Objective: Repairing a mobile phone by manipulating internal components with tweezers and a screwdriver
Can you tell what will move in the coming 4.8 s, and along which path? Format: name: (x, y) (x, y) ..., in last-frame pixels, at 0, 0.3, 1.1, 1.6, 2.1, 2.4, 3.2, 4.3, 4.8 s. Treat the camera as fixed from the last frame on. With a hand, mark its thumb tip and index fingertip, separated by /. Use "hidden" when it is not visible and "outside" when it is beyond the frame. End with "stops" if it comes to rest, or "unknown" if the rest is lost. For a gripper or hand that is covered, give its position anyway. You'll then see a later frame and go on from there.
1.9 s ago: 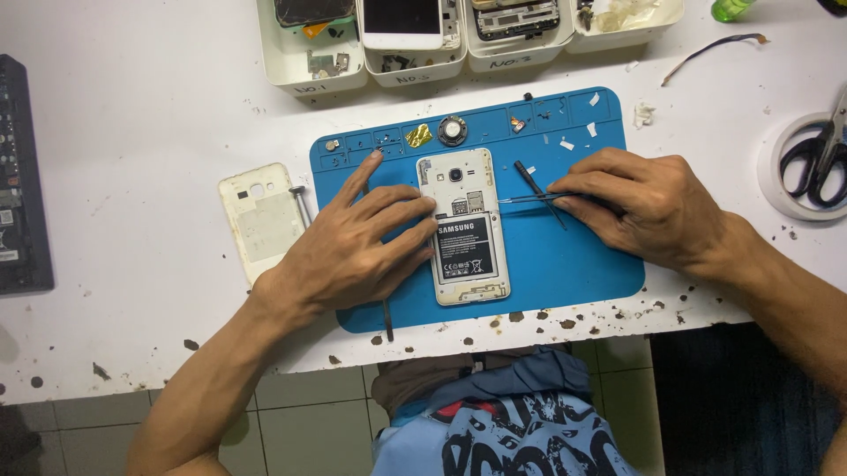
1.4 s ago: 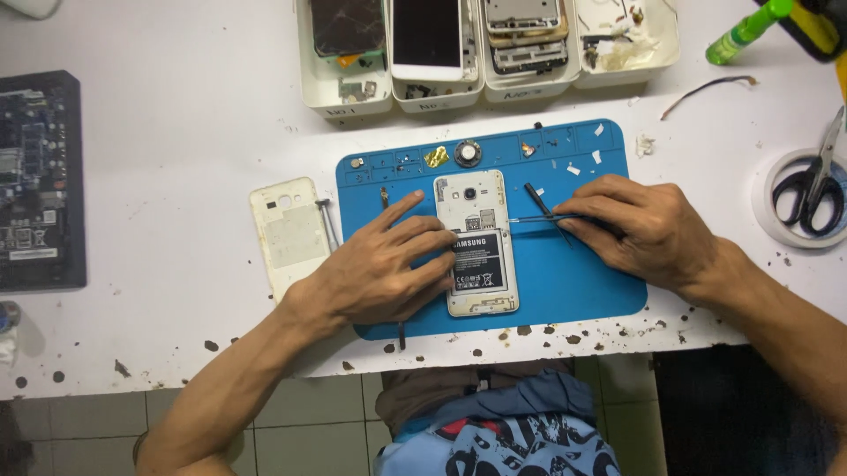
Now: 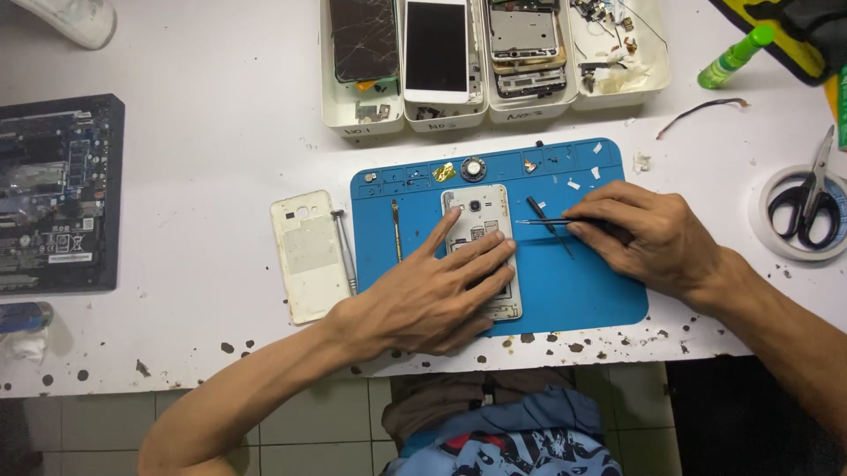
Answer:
black tweezers: (569, 222) (571, 222) (473, 194) (420, 174) (417, 176) (418, 176) (563, 206) (578, 210) (577, 205)
left hand: (494, 326)/(515, 270) (485, 339)/(508, 320) (527, 379)/(486, 383) (524, 377)/(483, 382) (525, 377)/(484, 380) (525, 378)/(485, 383) (509, 352)/(499, 349) (484, 276)/(517, 234) (486, 274)/(493, 230)
right hand: (571, 231)/(566, 212) (572, 232)/(567, 214) (473, 200)/(467, 185) (414, 180)/(414, 165) (407, 182)/(406, 166) (408, 184)/(407, 167) (551, 213)/(547, 199) (565, 222)/(559, 210) (567, 215)/(565, 201)

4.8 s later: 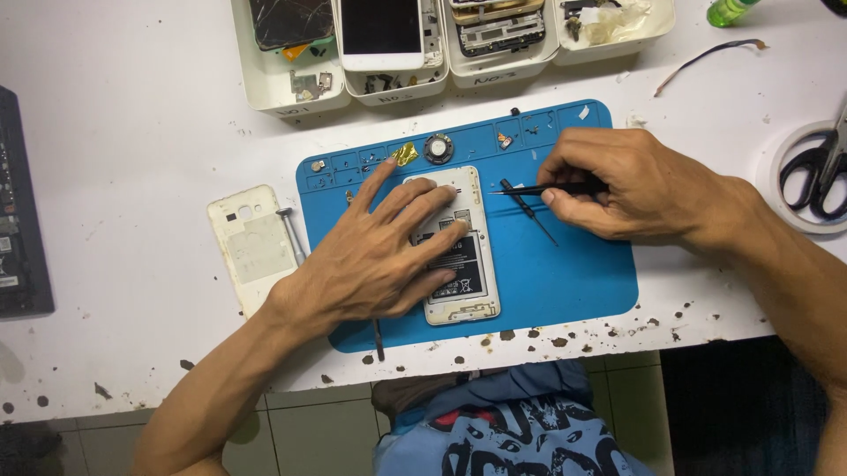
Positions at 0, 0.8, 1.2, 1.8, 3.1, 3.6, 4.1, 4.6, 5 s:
left hand: (456, 278)/(462, 226) (421, 225)/(391, 210) (404, 200)/(399, 202) (410, 213)/(380, 222) (399, 207)/(389, 199) (393, 237)/(415, 202) (397, 204)/(372, 193) (402, 239)/(418, 217) (416, 253)/(437, 214)

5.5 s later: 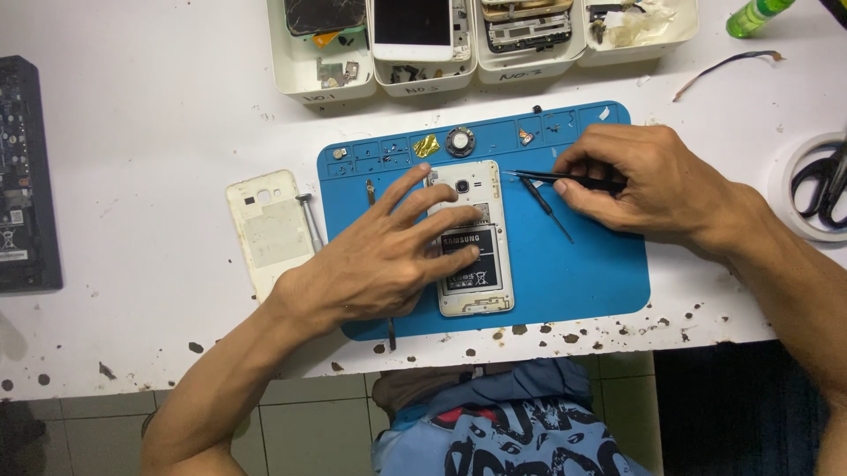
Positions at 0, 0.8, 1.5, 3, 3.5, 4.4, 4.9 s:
black tweezers: (573, 181) (572, 181) (570, 181) (577, 183) (577, 179) (594, 167) (585, 150)
left hand: (437, 275)/(478, 251) (483, 315)/(516, 250) (476, 263)/(494, 181) (499, 299)/(513, 242) (500, 278)/(515, 210) (509, 196)/(510, 163) (460, 235)/(465, 202)
right hand: (561, 189)/(558, 172) (559, 188)/(559, 172) (559, 188)/(558, 173) (562, 191)/(558, 179) (564, 184)/(562, 172) (566, 180)/(547, 162) (554, 164)/(547, 149)

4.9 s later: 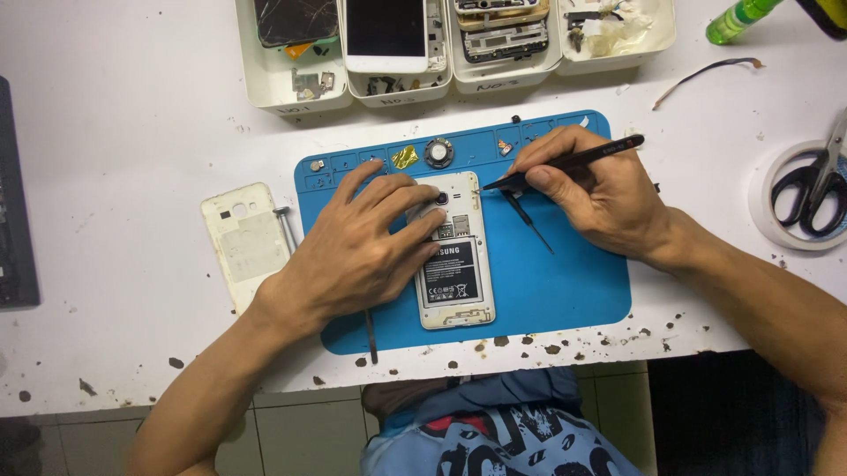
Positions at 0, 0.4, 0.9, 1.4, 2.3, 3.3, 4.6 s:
black tweezers: (562, 163) (563, 161) (567, 159) (536, 178) (532, 178) (565, 150) (563, 143)
left hand: (439, 248)/(443, 216) (440, 246)/(442, 214) (440, 248)/(441, 216) (441, 245)/(439, 215) (438, 246)/(439, 215) (464, 300)/(480, 241) (387, 230)/(408, 215)
right hand: (532, 177)/(525, 161) (533, 177)/(523, 164) (540, 167)/(534, 154) (511, 192)/(502, 182) (508, 189)/(498, 179) (537, 163)/(535, 154) (524, 163)/(532, 143)

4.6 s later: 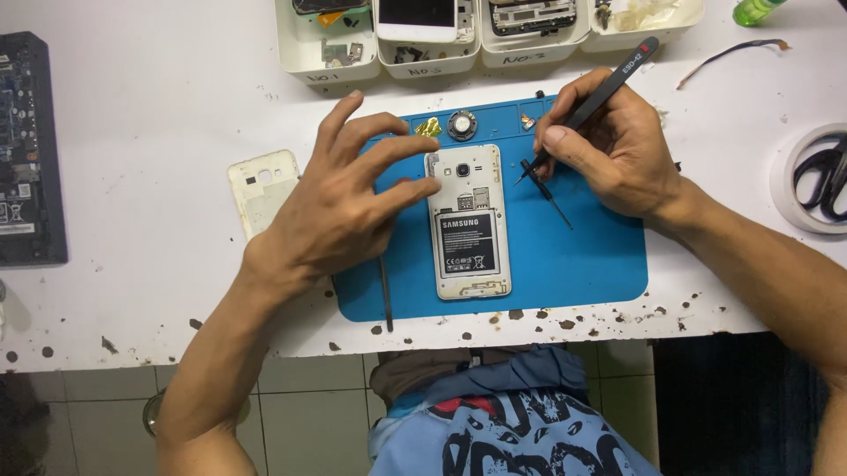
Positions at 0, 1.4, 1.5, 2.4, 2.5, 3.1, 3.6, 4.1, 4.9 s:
white Samsung phone without back cover: (468, 222) (468, 222) (468, 222) (468, 222) (468, 222) (468, 222) (468, 222) (474, 226) (479, 240)
black tweezers: (590, 107) (556, 156) (524, 176) (390, 219) (394, 220) (393, 227) stops
small black screwdriver: (547, 194) (547, 194) (547, 194) (547, 194) (536, 195) (574, 199) (575, 226) stops
left hand: (409, 198)/(432, 180) (414, 179)/(418, 141) (439, 187)/(444, 145) (391, 190)/(393, 151) (395, 190)/(395, 151) (398, 198)/(393, 186) (414, 196)/(503, 154) (461, 229)/(516, 197) (454, 253)/(473, 202)
right hand: (548, 133)/(557, 113) (540, 167)/(525, 153) (511, 182)/(492, 172) (534, 215)/(523, 164) (528, 212)/(515, 157) (567, 187)/(575, 154) (471, 330)/(578, 199) (438, 304)/(551, 207) (499, 315)/(529, 187)

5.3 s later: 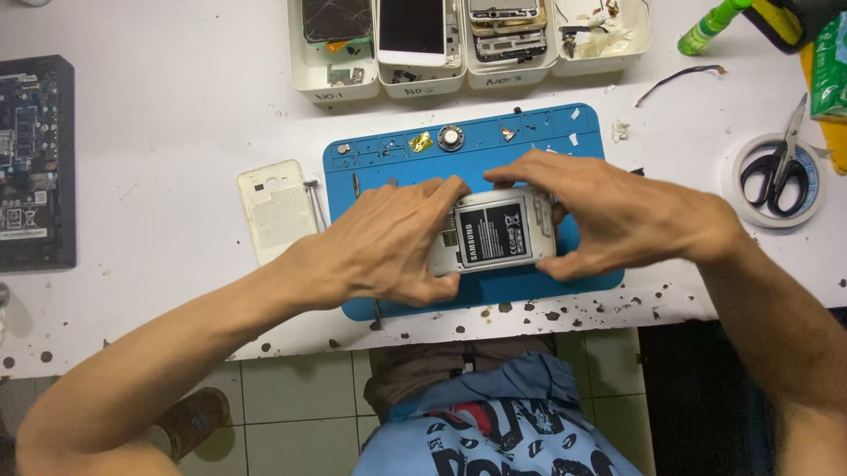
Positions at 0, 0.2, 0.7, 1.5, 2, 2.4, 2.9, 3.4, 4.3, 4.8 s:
small black screwdriver: (548, 196) (548, 196) (548, 196) (548, 196) (548, 196) (548, 196) (548, 196) (548, 196) (548, 196) (568, 185)
left hand: (457, 279)/(460, 206) (467, 282)/(456, 206) (460, 325)/(435, 194) (451, 298)/(432, 219) (454, 300)/(432, 218) (460, 301)/(447, 272) (460, 300)/(447, 269) (459, 302)/(446, 268) (414, 197)/(403, 193) (385, 157)/(389, 145)
right hand: (538, 271)/(489, 178) (542, 241)/(481, 166) (525, 195)/(491, 167) (493, 166)/(486, 153) (504, 160)/(495, 145) (573, 263)/(584, 229) (578, 256)/(582, 239) (578, 257)/(581, 237) (540, 191)/(561, 177) (563, 203)/(559, 167)

